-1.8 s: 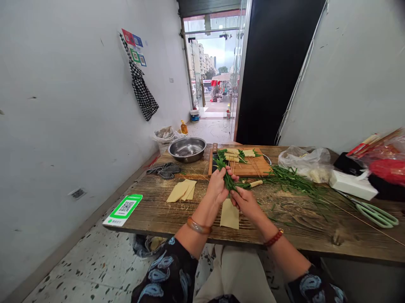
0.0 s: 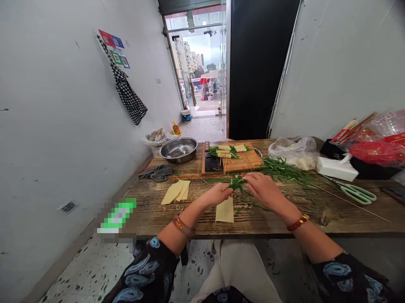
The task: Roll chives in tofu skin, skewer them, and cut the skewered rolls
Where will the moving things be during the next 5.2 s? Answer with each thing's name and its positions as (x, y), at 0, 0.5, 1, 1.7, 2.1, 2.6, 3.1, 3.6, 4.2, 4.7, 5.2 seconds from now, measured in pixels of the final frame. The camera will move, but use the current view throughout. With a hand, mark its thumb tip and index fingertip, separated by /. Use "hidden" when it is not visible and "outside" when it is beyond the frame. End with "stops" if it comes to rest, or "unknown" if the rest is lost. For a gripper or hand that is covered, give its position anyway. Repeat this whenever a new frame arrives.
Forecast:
bunch of green chives: (235, 183) (231, 188) (228, 188) (218, 188) (215, 188) (221, 200) (224, 201) (227, 202) (225, 208) (226, 214) (226, 216)
left hand: (236, 190)/(231, 198) (236, 193)/(231, 199) (233, 185)/(229, 192) (220, 174)/(218, 180) (214, 173)/(213, 179) (228, 184)/(225, 191) (235, 197)/(232, 199) (231, 197)/(230, 195) (225, 208)/(227, 208) (224, 215)/(229, 216) (226, 210)/(228, 212)
right hand: (246, 184)/(243, 183) (237, 190)/(229, 182) (235, 189)/(231, 190) (236, 185)/(231, 177) (226, 199)/(222, 205) (225, 195)/(227, 197) (228, 200)/(217, 189) (234, 202)/(226, 197) (230, 207)/(226, 209) (230, 214)/(227, 214) (231, 214)/(227, 214)

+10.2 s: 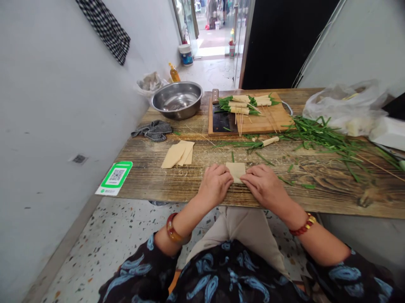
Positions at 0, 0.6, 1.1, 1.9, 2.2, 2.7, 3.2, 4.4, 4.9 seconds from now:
left hand: (233, 181)/(231, 184) (233, 180)/(232, 183) (231, 175)/(231, 179) (233, 176)/(231, 178) (233, 174)/(230, 177) (231, 169)/(229, 174) (234, 172)/(230, 173) (231, 166)/(231, 167) (233, 167)/(234, 170)
right hand: (244, 181)/(241, 182) (244, 180)/(240, 178) (243, 175)/(241, 176) (242, 176)/(240, 176) (242, 172)/(241, 174) (242, 169)/(242, 171) (241, 171)/(241, 171) (240, 165)/(241, 168) (240, 167)/(241, 168)

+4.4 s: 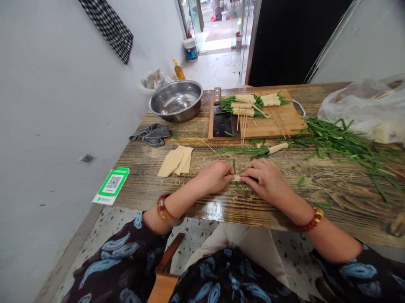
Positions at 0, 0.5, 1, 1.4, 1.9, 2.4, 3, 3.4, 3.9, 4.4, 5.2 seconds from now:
tofu skin sheet: (237, 178) (238, 180) (235, 181) (237, 187) (249, 192) (257, 157) (254, 153) (258, 155) stops
skewered tofu skin chive roll: (278, 147) (278, 147) (278, 147) (278, 147) (278, 147) (278, 147) (280, 172) (274, 177) stops
left hand: (233, 178)/(233, 178) (234, 180)/(235, 183) (234, 185)/(236, 181) (243, 190)/(239, 199) (257, 201)/(251, 196) (256, 163)/(256, 161) (253, 156)/(255, 154) (260, 159)/(261, 156) (260, 158)/(260, 155) (258, 159)/(260, 157) (259, 161)/(259, 159)
right hand: (243, 178)/(243, 180) (242, 181)/(243, 181) (242, 186)/(240, 185) (246, 201)/(236, 195) (260, 203)/(249, 196) (288, 158)/(288, 156) (299, 189)/(289, 180) (292, 194)/(281, 182) stops

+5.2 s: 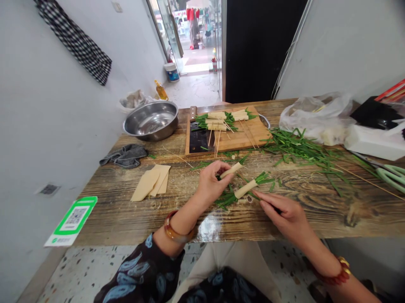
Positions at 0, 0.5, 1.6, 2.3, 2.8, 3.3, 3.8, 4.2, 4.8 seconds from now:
bunch of green chives: (242, 162) (246, 166) (248, 167) (236, 169) stops
tofu skin sheet: (232, 170) (236, 174) (239, 173) (247, 161) stops
skewered tofu skin chive roll: (246, 189) (246, 189) (241, 180) (251, 165) stops
tofu skin sheet: hidden hidden hidden (130, 196) (137, 194) (171, 194) (193, 199) (196, 201) (215, 183)
tofu skin sheet: hidden hidden hidden hidden (154, 184) (184, 181) (199, 188) (201, 189) (160, 169)
left hand: (231, 175)/(231, 173) (237, 178)/(237, 177) (242, 176)/(243, 176) (212, 172)/(215, 170) (137, 205)/(134, 205) (177, 199)/(179, 205) (200, 208)/(198, 215) (196, 212)/(197, 210) (139, 176)/(140, 177)
right hand: (263, 202)/(252, 193) (263, 202)/(252, 194) (253, 188)/(243, 183) (259, 184)/(253, 174) (244, 214)/(239, 202) (245, 222)/(237, 209) (211, 211)/(204, 203) (208, 198)/(211, 204) (224, 185)/(223, 184)

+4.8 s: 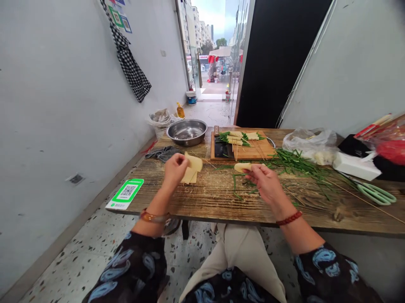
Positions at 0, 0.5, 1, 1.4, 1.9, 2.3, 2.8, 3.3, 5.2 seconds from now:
tofu skin sheet: (242, 167) (237, 181) (231, 179) (226, 188) (223, 183) (240, 186) (236, 184) stops
tofu skin sheet: (194, 163) (190, 172) (185, 172) stops
bunch of green chives: hidden hidden hidden hidden hidden (306, 156) (295, 157) (308, 141) (323, 140)
left hand: (187, 162)/(187, 163) (198, 181)/(199, 176) (236, 180)/(236, 173) (227, 197)/(228, 199) (228, 196)/(231, 196) (243, 198)/(246, 200) (239, 195)/(241, 196) (239, 196)/(240, 197) (239, 199)/(239, 199)
right hand: (249, 169)/(246, 171) (243, 178)/(240, 181) (239, 175)/(236, 179) (243, 196)/(239, 198) (235, 201)/(230, 194) (274, 180)/(269, 175) (296, 162)/(294, 157) (310, 145)/(308, 150) (313, 144)/(314, 144)

